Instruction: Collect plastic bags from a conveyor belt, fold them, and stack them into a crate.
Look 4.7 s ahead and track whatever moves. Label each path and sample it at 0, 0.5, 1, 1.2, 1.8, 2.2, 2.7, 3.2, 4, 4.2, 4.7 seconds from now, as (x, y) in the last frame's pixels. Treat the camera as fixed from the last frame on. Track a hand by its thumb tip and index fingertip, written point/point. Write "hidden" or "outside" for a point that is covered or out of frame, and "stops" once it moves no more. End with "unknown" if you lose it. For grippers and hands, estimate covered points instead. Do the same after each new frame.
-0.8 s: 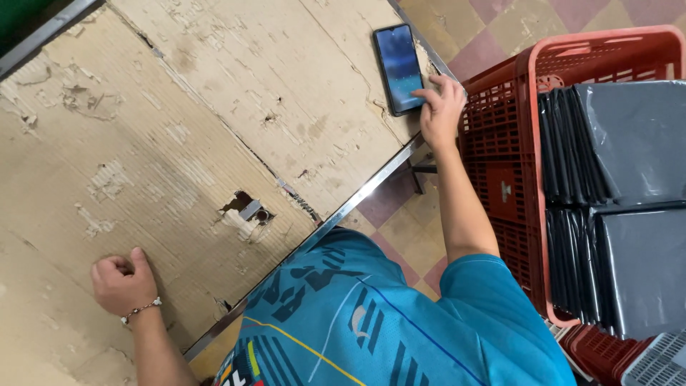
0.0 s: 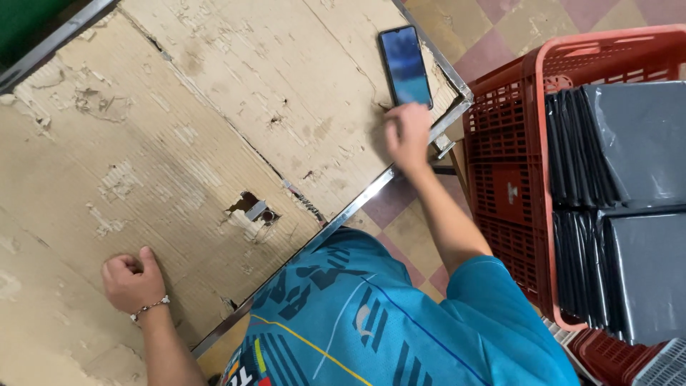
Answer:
left hand: (142, 249)/(133, 267) (143, 248)/(134, 266) (143, 248)/(134, 266) (144, 248)/(135, 266) (175, 237)/(162, 250) (176, 223)/(180, 228) (35, 129)/(45, 132) outside outside outside outside
right hand: (398, 123)/(384, 123) (349, 156)/(350, 144) (350, 155)/(351, 146) (350, 156)/(350, 146) (262, 150)/(262, 138) (225, 135)/(226, 130) (156, 27)/(154, 25) outside (102, 234)/(82, 205) (177, 309)/(177, 301) (92, 128)/(100, 127)

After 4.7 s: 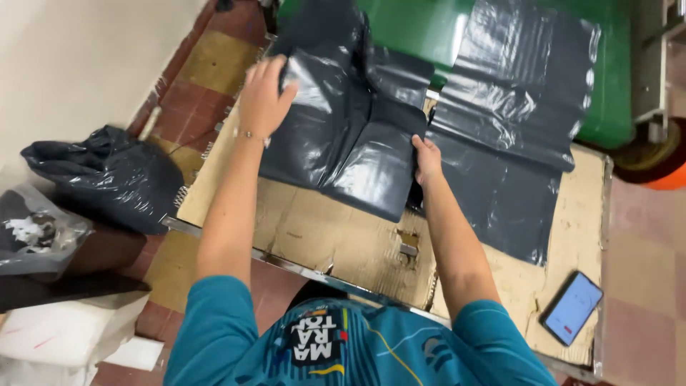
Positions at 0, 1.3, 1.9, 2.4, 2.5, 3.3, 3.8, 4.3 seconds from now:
black plastic bag: (343, 123) (300, 122) (291, 121) (301, 113) (308, 114) (327, 110) (305, 151) (294, 163)
left hand: (295, 85)/(283, 59) (239, 165)/(228, 172) (241, 175)/(230, 182) (269, 177)/(259, 160) (312, 180)/(306, 155) (280, 96)/(310, 120) (259, 137)/(250, 128) (312, 174)/(312, 146)
right hand: (412, 134)/(412, 137) (398, 194)/(414, 189) (374, 197)/(390, 192) (379, 201)/(400, 183) (375, 178)/(393, 158) (385, 122)/(388, 118) (378, 219)/(372, 211) (312, 175)/(323, 152)

